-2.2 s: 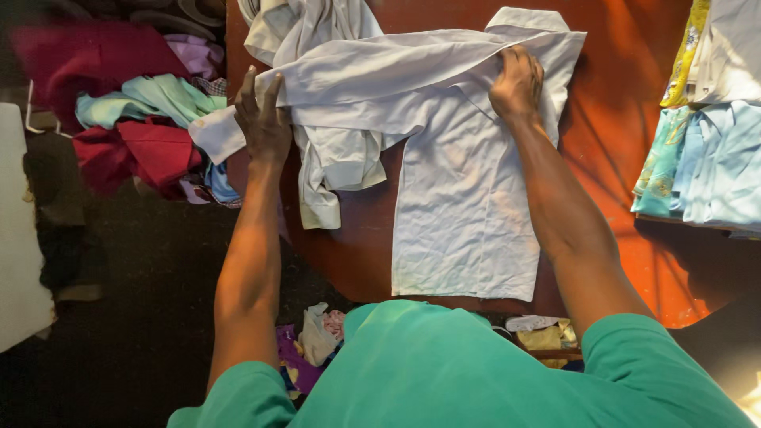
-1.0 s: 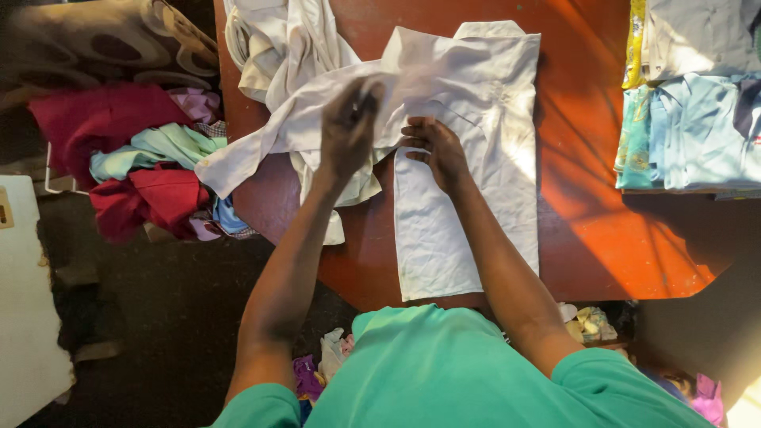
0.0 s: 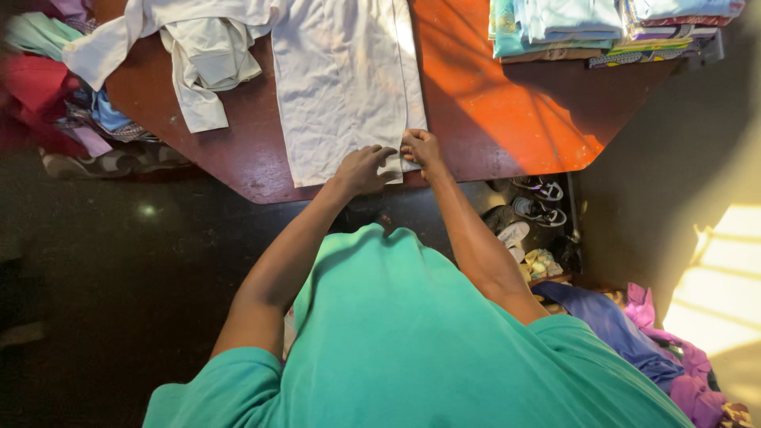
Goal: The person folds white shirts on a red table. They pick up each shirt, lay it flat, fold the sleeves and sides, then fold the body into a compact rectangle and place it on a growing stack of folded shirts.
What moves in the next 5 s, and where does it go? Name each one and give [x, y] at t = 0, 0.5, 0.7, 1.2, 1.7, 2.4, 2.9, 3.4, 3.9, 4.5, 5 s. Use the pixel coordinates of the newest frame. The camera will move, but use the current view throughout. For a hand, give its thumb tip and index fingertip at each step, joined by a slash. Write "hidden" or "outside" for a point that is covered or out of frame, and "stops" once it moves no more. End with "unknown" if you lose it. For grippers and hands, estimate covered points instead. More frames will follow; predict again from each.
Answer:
white long-sleeved collared shirt: [342, 65] [347, 53] [350, 42] [350, 46] [351, 44] [348, 44] [348, 44] [350, 40] [348, 40] [366, 51] [378, 55]
left hand: [393, 173]/[392, 153] [350, 101]/[344, 98] [341, 55]/[338, 56] outside/[334, 9] outside/[318, 1] [286, 13]/[277, 3] [124, 80]/[122, 77] [94, 85]/[68, 75] outside outside outside
right hand: [403, 134]/[402, 135] [401, 107]/[400, 110] [403, 72]/[403, 75] outside outside [310, 22]/[309, 23] [130, 46]/[138, 57] [95, 7]/[104, 17] outside [272, 47]/[285, 45] [332, 39]/[341, 45]

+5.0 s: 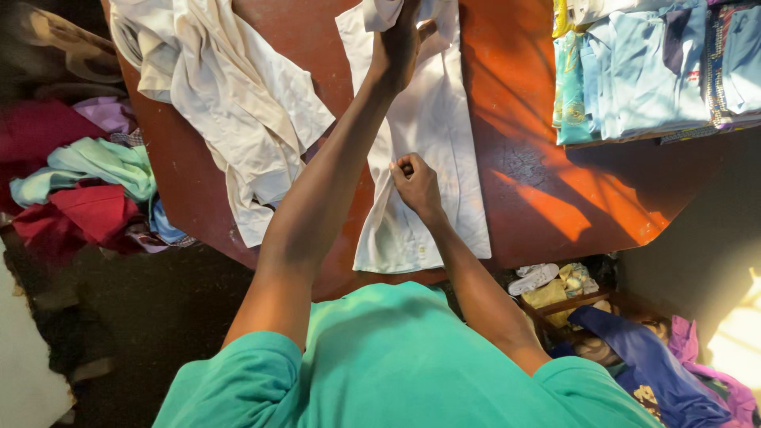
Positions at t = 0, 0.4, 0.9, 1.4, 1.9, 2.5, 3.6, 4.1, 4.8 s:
white long-sleeved collared shirt: [422, 125] [423, 126] [421, 129] [416, 130] [408, 122] [416, 132] [411, 129] [405, 136] [407, 127]
left hand: outside outside outside [403, 61]/[389, 30] [389, 180]/[383, 172] [425, 285]/[416, 266] [406, 279]/[393, 271] [437, 211]/[431, 204] [445, 83]/[442, 73]
right hand: [391, 165]/[400, 165] [422, 161]/[428, 165] [429, 162]/[434, 167] [432, 160]/[434, 164] [432, 175]/[429, 176] [434, 233]/[415, 240] [450, 228]/[457, 217] [439, 107]/[463, 53] outside

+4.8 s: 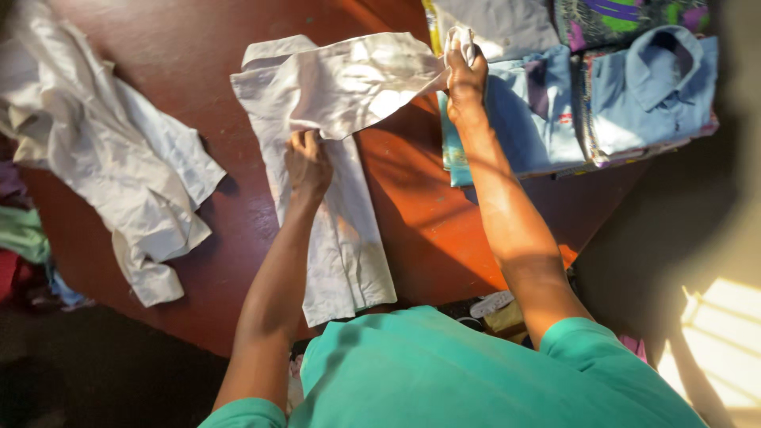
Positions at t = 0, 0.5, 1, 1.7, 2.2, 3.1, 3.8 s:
white long-sleeved collared shirt: [323, 172] [328, 174] [292, 219] [302, 225] [304, 197] [297, 182] [290, 195]
left hand: [319, 143]/[316, 133] [323, 145]/[319, 137] [318, 201]/[325, 195] [307, 274]/[309, 267] [299, 254]/[280, 249] [248, 110]/[246, 114] [273, 229]/[268, 226]
right hand: [452, 43]/[450, 38] [490, 66]/[497, 44] [338, 185]/[329, 170] [335, 323]/[313, 304] [349, 238]/[351, 226] [324, 145]/[326, 152] [308, 240]/[315, 232]

